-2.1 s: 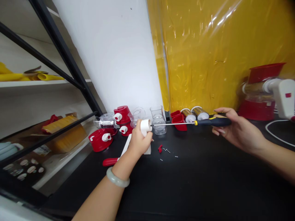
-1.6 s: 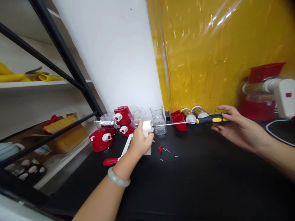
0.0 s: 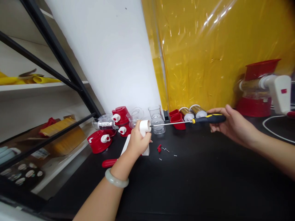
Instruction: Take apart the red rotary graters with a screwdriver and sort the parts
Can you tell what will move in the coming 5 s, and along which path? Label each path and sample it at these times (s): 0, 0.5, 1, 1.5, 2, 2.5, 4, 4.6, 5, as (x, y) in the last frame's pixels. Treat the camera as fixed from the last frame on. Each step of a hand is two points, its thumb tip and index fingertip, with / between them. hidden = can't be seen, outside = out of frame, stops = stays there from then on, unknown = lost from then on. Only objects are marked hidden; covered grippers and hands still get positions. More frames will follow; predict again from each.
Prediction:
right hand: (220, 110)/(211, 113) (224, 105)/(213, 112) (222, 107)/(211, 115) (228, 103)/(211, 111) (223, 106)/(211, 114) (220, 107)/(210, 114) (218, 115)/(214, 107) (219, 108)/(211, 119) (226, 105)/(212, 114)

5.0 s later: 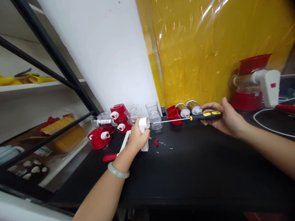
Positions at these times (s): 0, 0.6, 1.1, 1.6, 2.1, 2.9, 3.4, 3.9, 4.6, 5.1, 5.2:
black and yellow screwdriver: (193, 118) (192, 117) (192, 114) (194, 115) (194, 114) (194, 125) (209, 115) (195, 99) (189, 101) stops
left hand: (146, 131)/(146, 124) (145, 130)/(145, 123) (146, 131)/(146, 124) (147, 132)/(147, 125) (147, 132)/(147, 125) (151, 133)/(151, 127) (152, 131)/(149, 124) (151, 130)/(138, 122) (154, 134)/(142, 123) (152, 133)/(141, 122) (152, 132)/(141, 122)
right hand: (216, 100)/(204, 108) (206, 107)/(203, 111) (205, 111)/(205, 107) (209, 110)/(209, 103) (209, 112)/(210, 103) (205, 108)/(207, 110) (224, 96)/(225, 99) (233, 59)/(229, 65) (224, 67)/(218, 72) stops

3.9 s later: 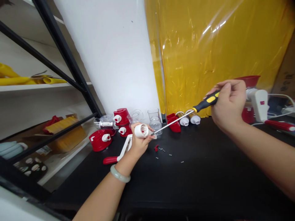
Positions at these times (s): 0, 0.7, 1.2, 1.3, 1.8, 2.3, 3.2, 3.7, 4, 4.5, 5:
black and yellow screwdriver: (194, 110) (189, 111) (189, 111) (189, 111) (189, 112) (189, 112) (187, 122) (188, 123) (187, 121) (186, 123) (191, 123)
white crank housing with red handle: (139, 134) (143, 134) (142, 135) (141, 134) (142, 135) (142, 135) (142, 131) (142, 129) (141, 128) (142, 128) (146, 132)
left hand: (153, 135)/(142, 127) (156, 139)/(145, 128) (154, 138)/(144, 127) (153, 137)/(143, 127) (155, 137)/(144, 128) (154, 137)/(144, 128) (148, 129)/(146, 124) (145, 127)/(144, 123) (143, 124)/(143, 123) (144, 125)/(144, 124) (149, 127)/(148, 128)
right hand: (226, 81)/(223, 85) (219, 86)/(214, 89) (219, 86)/(215, 89) (219, 86)/(215, 89) (218, 87)/(216, 90) (219, 87)/(217, 90) (206, 112)/(204, 112) (209, 112)/(204, 116) (208, 115)/(207, 113) (203, 114)/(203, 119) (213, 106)/(203, 119)

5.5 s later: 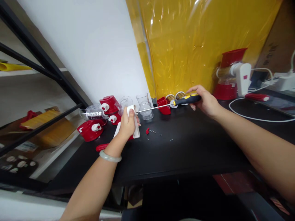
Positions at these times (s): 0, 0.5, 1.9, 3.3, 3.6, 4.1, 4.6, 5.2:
right hand: (194, 87)/(189, 95) (194, 89)/(193, 88) (194, 87)/(197, 104) (200, 99)/(202, 87) (198, 87)/(196, 82) (187, 95)/(186, 97) (188, 91)/(193, 103) (193, 88)/(191, 98)

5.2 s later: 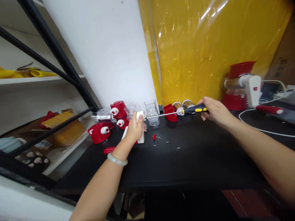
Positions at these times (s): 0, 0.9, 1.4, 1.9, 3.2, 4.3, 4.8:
right hand: (202, 97)/(200, 107) (204, 98)/(197, 95) (203, 100)/(198, 95) (203, 100)/(201, 95) (199, 103)/(202, 100) (206, 98)/(206, 95) (207, 98)/(207, 94)

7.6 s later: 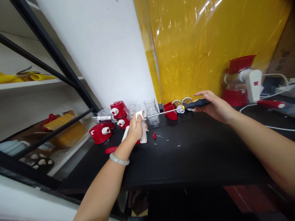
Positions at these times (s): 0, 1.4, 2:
left hand: (139, 115)/(143, 117) (142, 116)/(145, 116) (149, 119)/(147, 121)
right hand: (200, 96)/(197, 98) (202, 93)/(199, 97) (201, 93)/(204, 96)

